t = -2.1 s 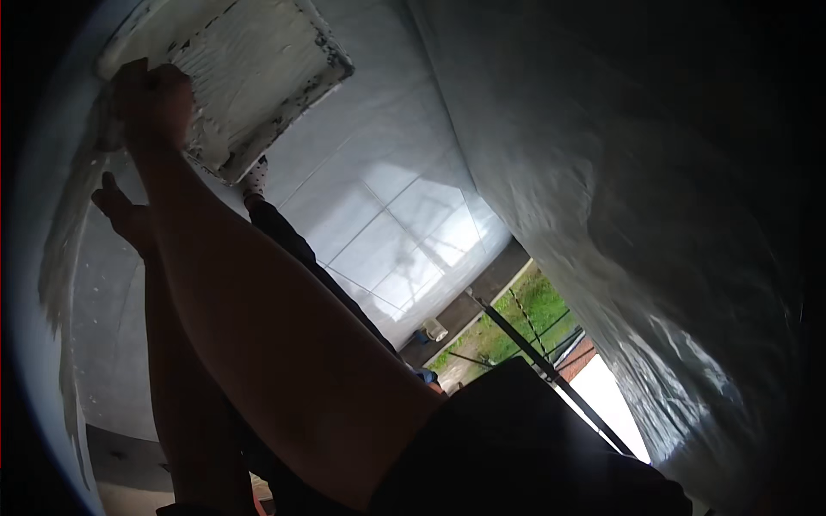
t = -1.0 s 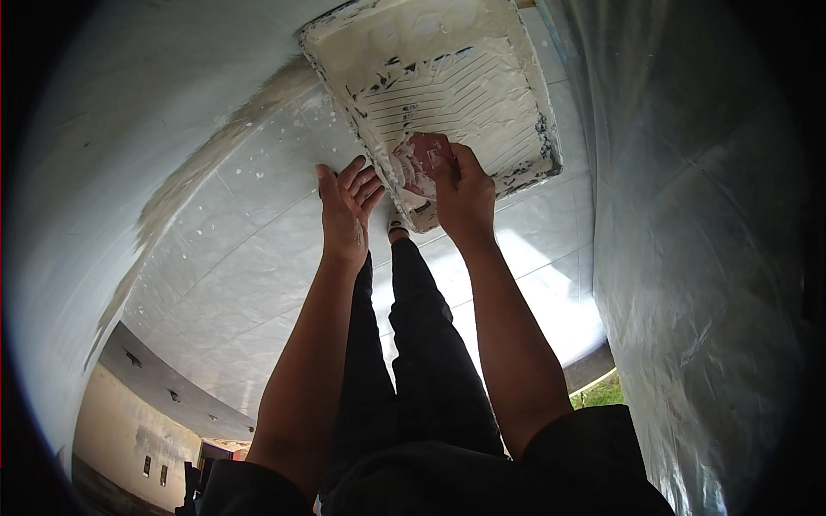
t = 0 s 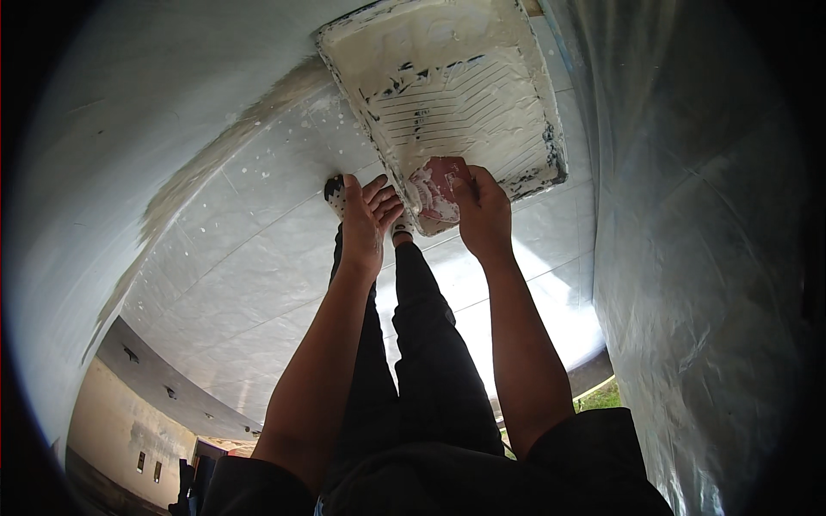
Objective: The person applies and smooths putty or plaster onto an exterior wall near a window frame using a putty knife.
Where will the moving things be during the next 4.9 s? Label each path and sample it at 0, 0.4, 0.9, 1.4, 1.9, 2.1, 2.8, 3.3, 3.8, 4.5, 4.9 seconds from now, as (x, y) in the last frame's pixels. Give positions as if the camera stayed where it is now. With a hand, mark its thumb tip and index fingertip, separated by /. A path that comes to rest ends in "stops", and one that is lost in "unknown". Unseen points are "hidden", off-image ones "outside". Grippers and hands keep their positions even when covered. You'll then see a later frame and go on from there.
red plastic putty scraper: (438, 188) (439, 175) (438, 164) (425, 170) (460, 179) (499, 195) hidden hidden hidden hidden hidden
left hand: (343, 175)/(385, 180) (342, 176)/(385, 179) (341, 176)/(385, 178) (339, 174)/(384, 177) (327, 203)/(368, 193) (286, 235)/(342, 202) unknown
right hand: (455, 179)/(455, 174) (457, 172)/(457, 164) (458, 156)/(457, 151) (449, 157)/(448, 152) (490, 174)/(480, 164) (538, 213)/(525, 180) unknown

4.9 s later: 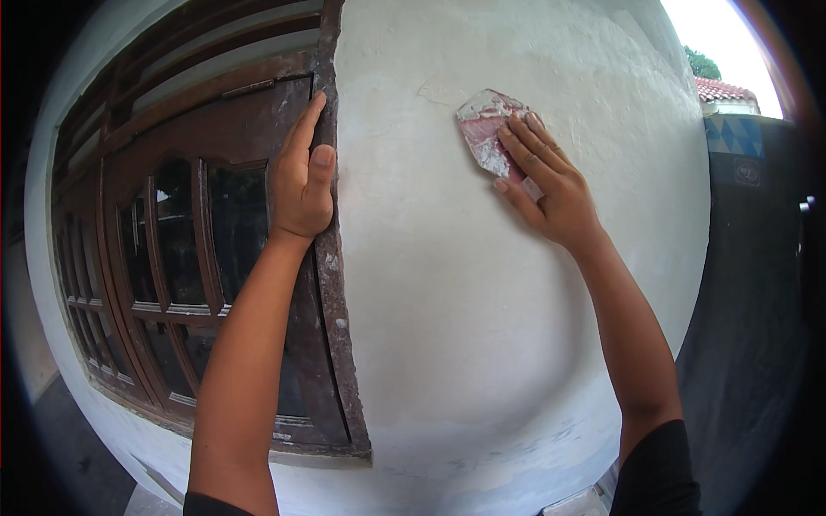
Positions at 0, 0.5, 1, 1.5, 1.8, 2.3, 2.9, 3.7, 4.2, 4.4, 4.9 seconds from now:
red plastic putty scraper: (494, 132) (490, 134) (476, 131) (462, 119) (491, 121) (502, 133) (508, 147) (476, 117) (462, 108) (482, 134) (455, 119)
right hand: (495, 175)/(498, 130) (497, 178)/(495, 133) (485, 175)/(485, 129) (473, 164)/(471, 117) (497, 168)/(498, 122) (506, 179)/(508, 135) (506, 193)/(511, 147) (487, 165)/(490, 119) (474, 157)/(478, 110) (486, 178)/(491, 133) (465, 165)/(469, 117)

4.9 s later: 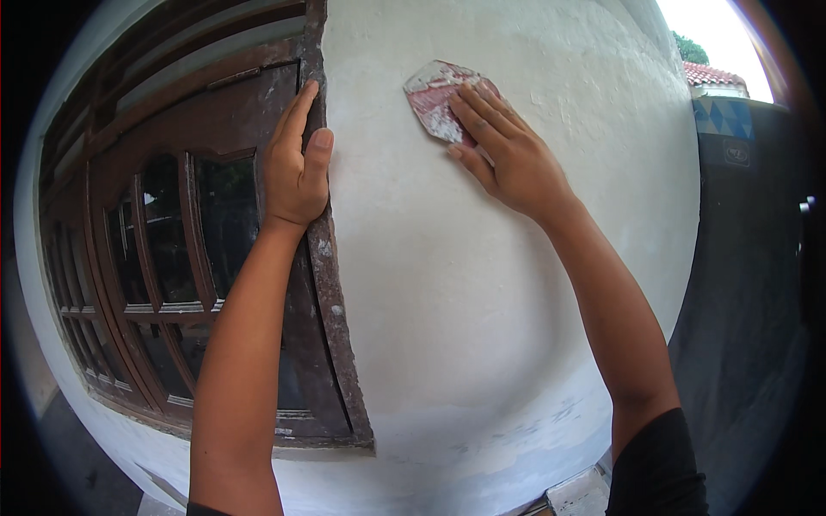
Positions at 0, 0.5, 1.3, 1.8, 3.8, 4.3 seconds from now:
red plastic putty scraper: (445, 101) (454, 82) (455, 101) (458, 77) (464, 110) (457, 107)
right hand: (456, 146)/(460, 99) (466, 128)/(469, 83) (467, 146)/(466, 102) (468, 124)/(470, 83) (470, 154)/(467, 115) (466, 155)/(463, 116)

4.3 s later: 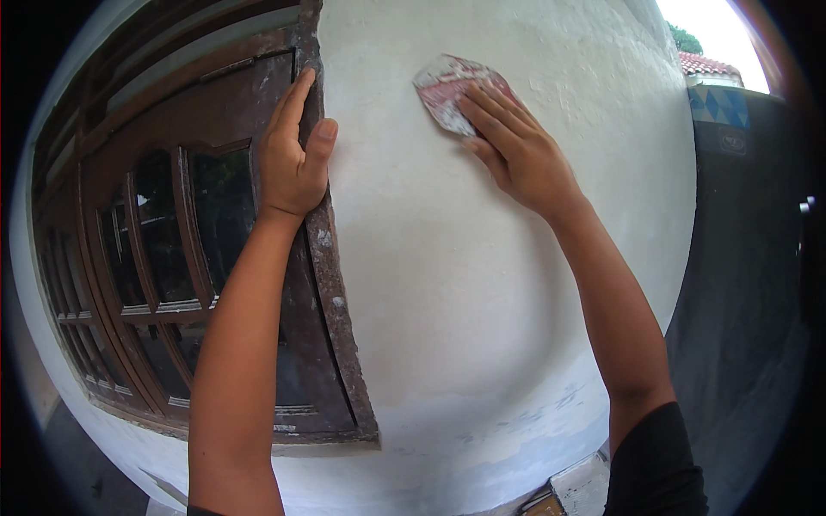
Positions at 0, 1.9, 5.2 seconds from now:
red plastic putty scraper: (458, 94) (501, 119) (574, 464)
right hand: (467, 141)/(463, 103) (499, 165)/(498, 127) (607, 449)/(592, 456)

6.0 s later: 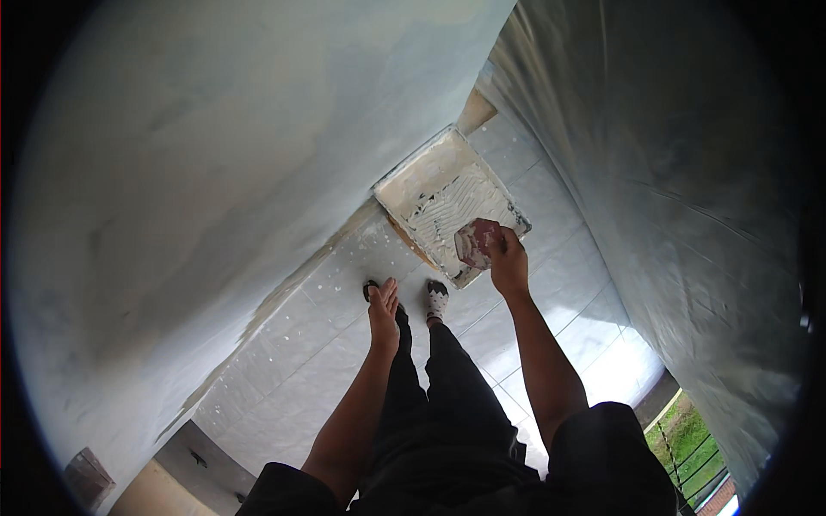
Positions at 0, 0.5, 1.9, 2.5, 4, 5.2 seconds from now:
red plastic putty scraper: (479, 243) (463, 253) (451, 255) (448, 150) (417, 211) (447, 248)
left hand: (366, 287)/(389, 278) (390, 264)/(423, 267) (400, 268)/(434, 272) (392, 256)/(425, 259) (389, 253)/(423, 254) (371, 236)/(402, 242)
right hand: (491, 238)/(493, 231) (473, 248)/(471, 239) (461, 249)/(461, 241) (457, 158)/(449, 153) (430, 218)/(418, 216) (456, 252)/(446, 246)

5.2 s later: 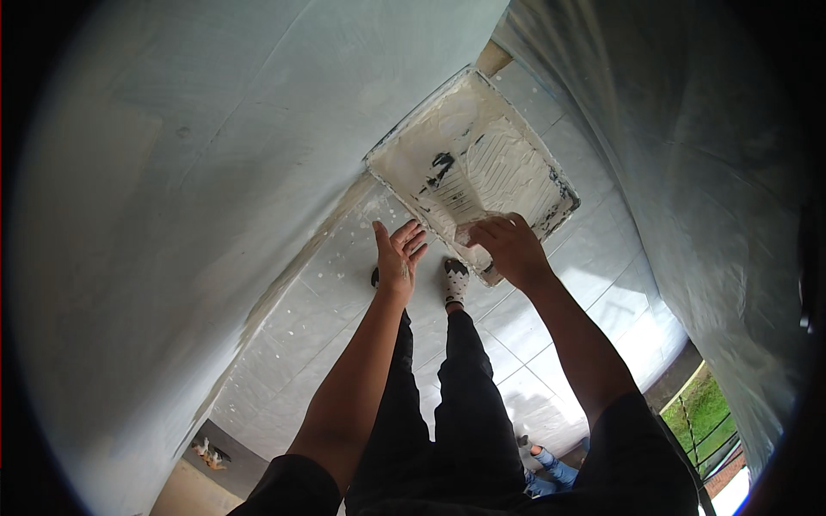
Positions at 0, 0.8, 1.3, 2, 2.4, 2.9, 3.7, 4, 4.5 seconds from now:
red plastic putty scraper: (475, 231) (511, 148) (482, 138) (445, 132) (450, 119) (421, 138) (470, 231) (458, 171) (490, 159)
left hand: (372, 222)/(414, 222) (383, 218)/(423, 227) (385, 224)/(428, 232) (387, 228)/(428, 227) (380, 224)/(422, 220) (387, 226)/(428, 223) (382, 236)/(425, 230) (393, 235)/(436, 231) (393, 238)/(436, 233)
right hand: (487, 236)/(473, 229) (516, 169)/(507, 161) (499, 165)/(482, 152) (457, 150)/(444, 144) (460, 136)/(447, 135) (439, 155)/(427, 156) (487, 240)/(472, 239) (483, 187)/(466, 186) (508, 186)/(490, 179)

